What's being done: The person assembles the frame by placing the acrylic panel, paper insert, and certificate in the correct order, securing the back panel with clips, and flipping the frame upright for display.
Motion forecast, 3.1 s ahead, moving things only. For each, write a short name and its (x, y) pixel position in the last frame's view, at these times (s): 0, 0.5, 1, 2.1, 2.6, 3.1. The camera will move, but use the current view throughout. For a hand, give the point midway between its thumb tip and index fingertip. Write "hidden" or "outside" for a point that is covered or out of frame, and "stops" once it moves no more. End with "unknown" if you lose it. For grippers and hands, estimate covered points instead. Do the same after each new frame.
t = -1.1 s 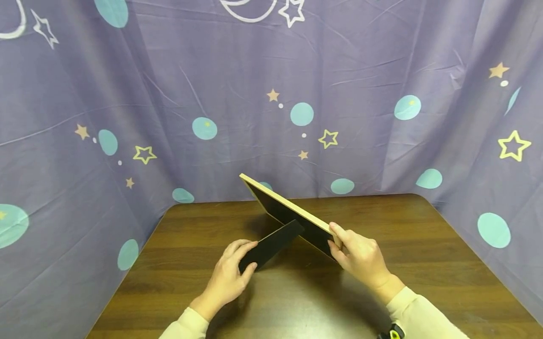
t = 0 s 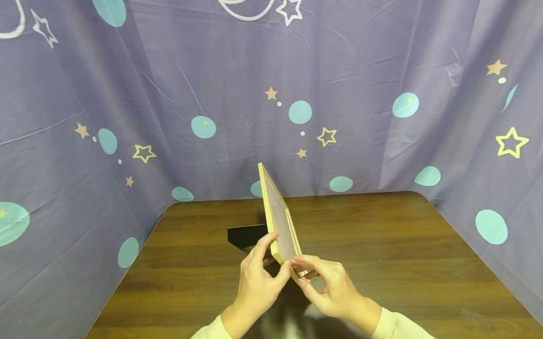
wooden picture frame with stand: (280, 224) (280, 229) (282, 228) (283, 238) stops
left hand: (278, 247) (257, 242) (247, 235) (220, 216) (216, 232) (219, 229)
right hand: (293, 268) (302, 244) (308, 228) (328, 201) (340, 211) (342, 214)

